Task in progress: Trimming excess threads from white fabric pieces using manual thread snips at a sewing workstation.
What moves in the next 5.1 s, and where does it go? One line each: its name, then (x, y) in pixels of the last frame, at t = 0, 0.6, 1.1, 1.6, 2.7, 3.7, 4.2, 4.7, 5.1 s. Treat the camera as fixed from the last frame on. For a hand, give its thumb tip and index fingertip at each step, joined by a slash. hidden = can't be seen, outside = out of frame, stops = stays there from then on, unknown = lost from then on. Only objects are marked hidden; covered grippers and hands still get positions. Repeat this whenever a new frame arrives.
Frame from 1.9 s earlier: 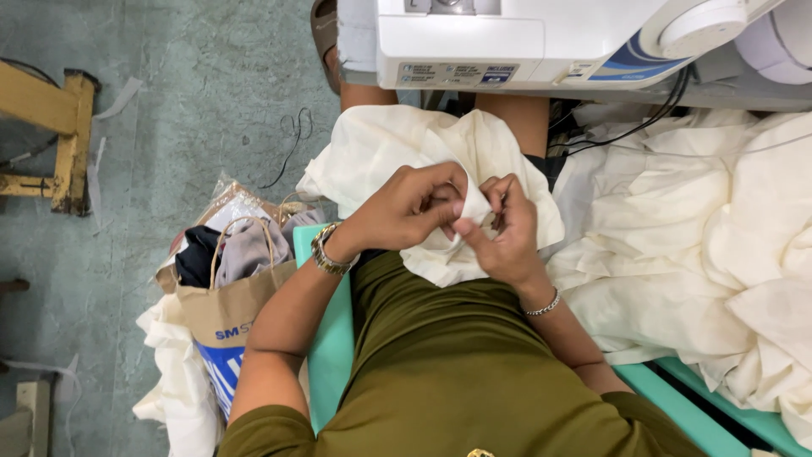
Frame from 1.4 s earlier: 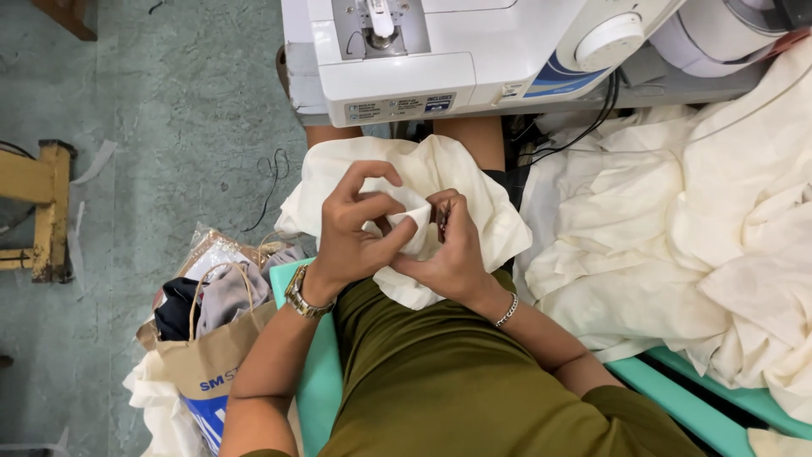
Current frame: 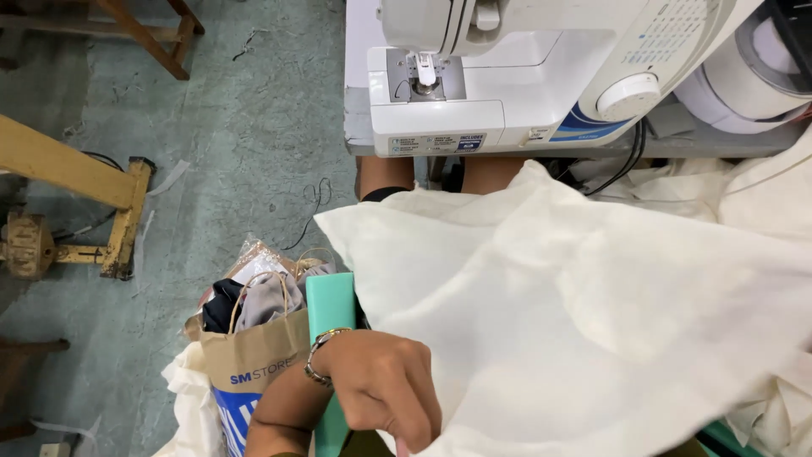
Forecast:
white fabric piece: (565, 311) (420, 268) (418, 245) (393, 223) (366, 229) stops
red-handled thread snips: hidden (346, 159) (500, 181) (439, 253) (435, 246) (438, 244) (437, 239) (435, 233) (440, 244)
left hand: (421, 441)/(406, 450) (470, 352)/(453, 357) (405, 200)/(413, 196) (416, 211)/(421, 203) (417, 219)/(416, 217) (414, 216)/(416, 217) (419, 220)/(420, 218) (420, 220)/(421, 218) (423, 215)/(424, 219)
right hand: (725, 135)/(708, 142) (336, 168)/(358, 162) (493, 181)/(477, 191) (446, 235)/(413, 245) (443, 232)/(410, 248) (439, 224)/(417, 245) (442, 222)/(424, 252) (442, 225)/(433, 259) (444, 223)/(426, 253)

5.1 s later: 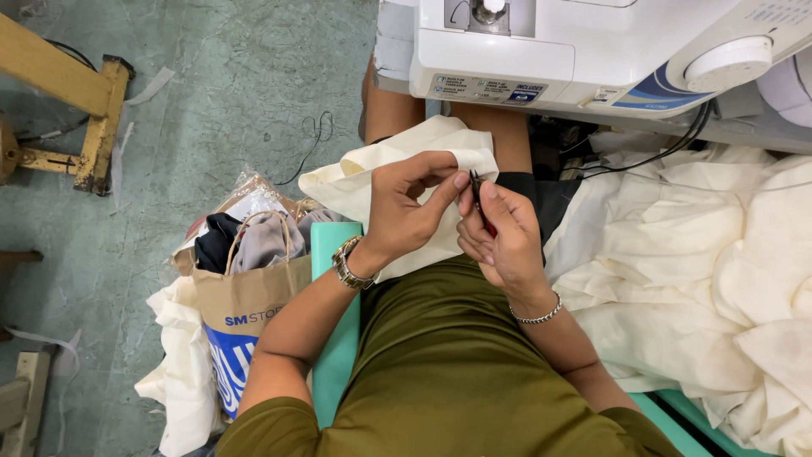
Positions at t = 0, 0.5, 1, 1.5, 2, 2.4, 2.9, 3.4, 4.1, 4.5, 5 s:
red-handled thread snips: (481, 206) (477, 190) (479, 193) (483, 199) (481, 189) (481, 189) (517, 184) (492, 196) (505, 212) (513, 222) (509, 222)
left hand: (471, 171)/(473, 175) (470, 173)/(470, 170) (467, 173)/(469, 165) (465, 173)/(469, 166) (463, 178)/(468, 170) (466, 178)/(470, 168) (462, 175)/(473, 169) (462, 181)/(471, 187) (456, 190)/(462, 183) (460, 211)/(471, 202) (456, 223)/(470, 208)
right hand: (490, 183)/(463, 214) (487, 182)/(467, 215) (488, 177)/(466, 208) (491, 179)/(466, 208) (494, 179)/(469, 210) (492, 177)/(476, 212) (511, 181)/(491, 192) (477, 195)/(470, 211) (526, 195)/(497, 194) (493, 223)/(501, 207) (491, 224)/(497, 213)

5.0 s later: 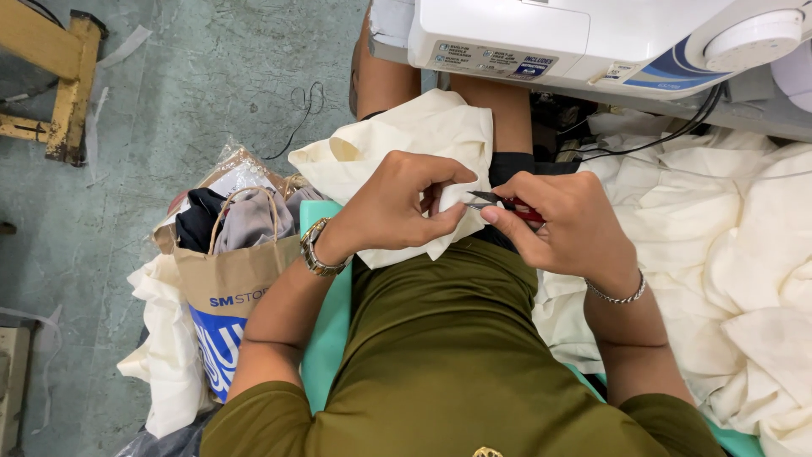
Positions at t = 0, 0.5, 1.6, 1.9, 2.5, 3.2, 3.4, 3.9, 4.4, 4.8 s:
left hand: (453, 207)/(469, 191) (460, 214)/(475, 196) (460, 224)/(481, 212) (462, 223)/(481, 212) (459, 223)/(473, 217) (455, 216)/(473, 210) (456, 213)/(476, 204) (454, 215)/(474, 206) stops
right hand: (490, 209)/(497, 197) (483, 215)/(491, 205) (488, 216)/(491, 219) (490, 214)/(493, 220) (483, 214)/(492, 218) stops

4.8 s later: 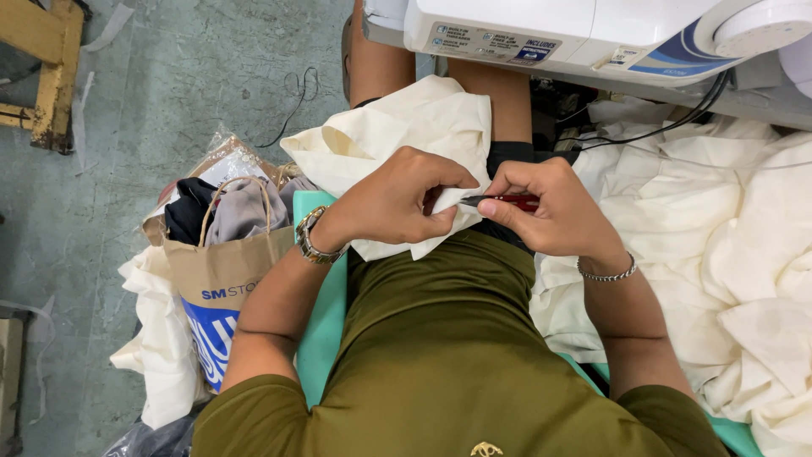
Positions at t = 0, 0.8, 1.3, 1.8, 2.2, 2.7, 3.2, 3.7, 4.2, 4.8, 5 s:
red-handled thread snips: (504, 202) (512, 187) (528, 199) (493, 229) (516, 216) (497, 198) (493, 202) (492, 200) (491, 199) (494, 200) (499, 199)
left hand: (453, 207)/(471, 202) (482, 179)/(480, 182) (491, 177)/(482, 195) (482, 168)/(480, 166) (480, 171)/(476, 153) (473, 161)/(466, 162) (478, 165)/(463, 167) (477, 166)/(466, 169) (476, 167)/(467, 168) (477, 172)/(483, 169) (480, 167)/(480, 163)
right hand: (479, 205)/(486, 209) (500, 178)/(490, 186) (505, 180)/(502, 190) (482, 219)/(479, 224) (491, 205)/(492, 209) (510, 195)/(483, 202) (507, 191)/(471, 203) (504, 187)/(465, 196) (501, 187)/(465, 193) (504, 181)/(472, 199) (508, 179)/(475, 197)

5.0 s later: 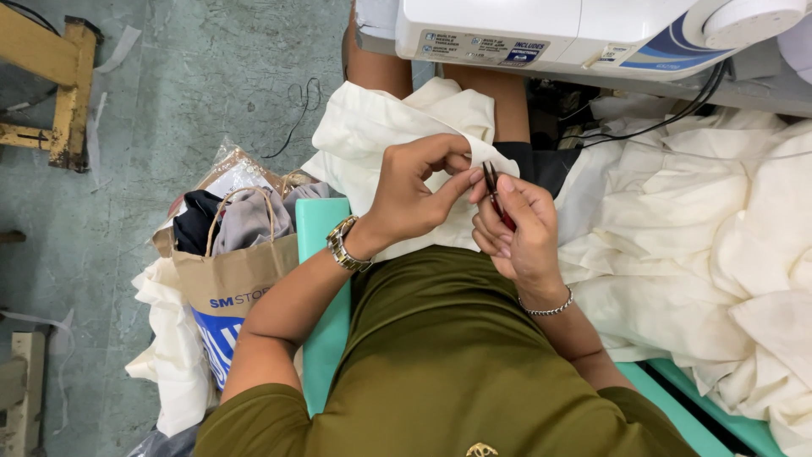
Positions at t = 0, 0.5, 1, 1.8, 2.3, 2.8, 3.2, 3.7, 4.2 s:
red-handled thread snips: (496, 198) (494, 187) (494, 186) (491, 187) (491, 188) (495, 193) (489, 181) (495, 193) (490, 181)
right hand: (504, 178)/(472, 197) (505, 180)/(478, 210) (505, 180)/(486, 215) (501, 175)/(475, 204) (502, 174)/(475, 202) (503, 171)/(476, 197) (498, 176)/(479, 206) stops

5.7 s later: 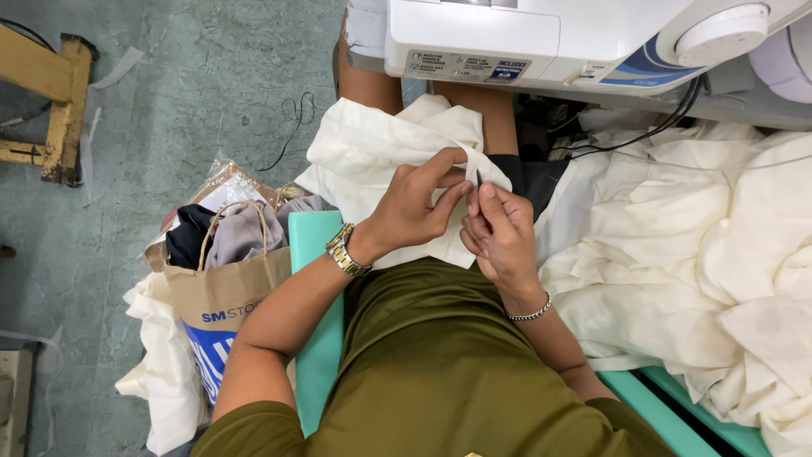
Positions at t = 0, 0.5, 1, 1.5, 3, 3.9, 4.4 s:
red-handled thread snips: (478, 187) (495, 192) (467, 207) (496, 212) (467, 225) (483, 220) (481, 216)
left hand: (457, 185)/(469, 167) (458, 200)/(468, 174) (436, 142)/(429, 155) (451, 158)/(447, 137) (442, 153)/(442, 153) (470, 177)/(471, 180) (460, 175)/(461, 177)
right hand: (492, 183)/(470, 214) (473, 181)/(473, 191) (450, 203)/(457, 216) (507, 188)/(468, 205) (473, 200)/(441, 215) (494, 202)/(455, 216) (488, 201)/(453, 212)

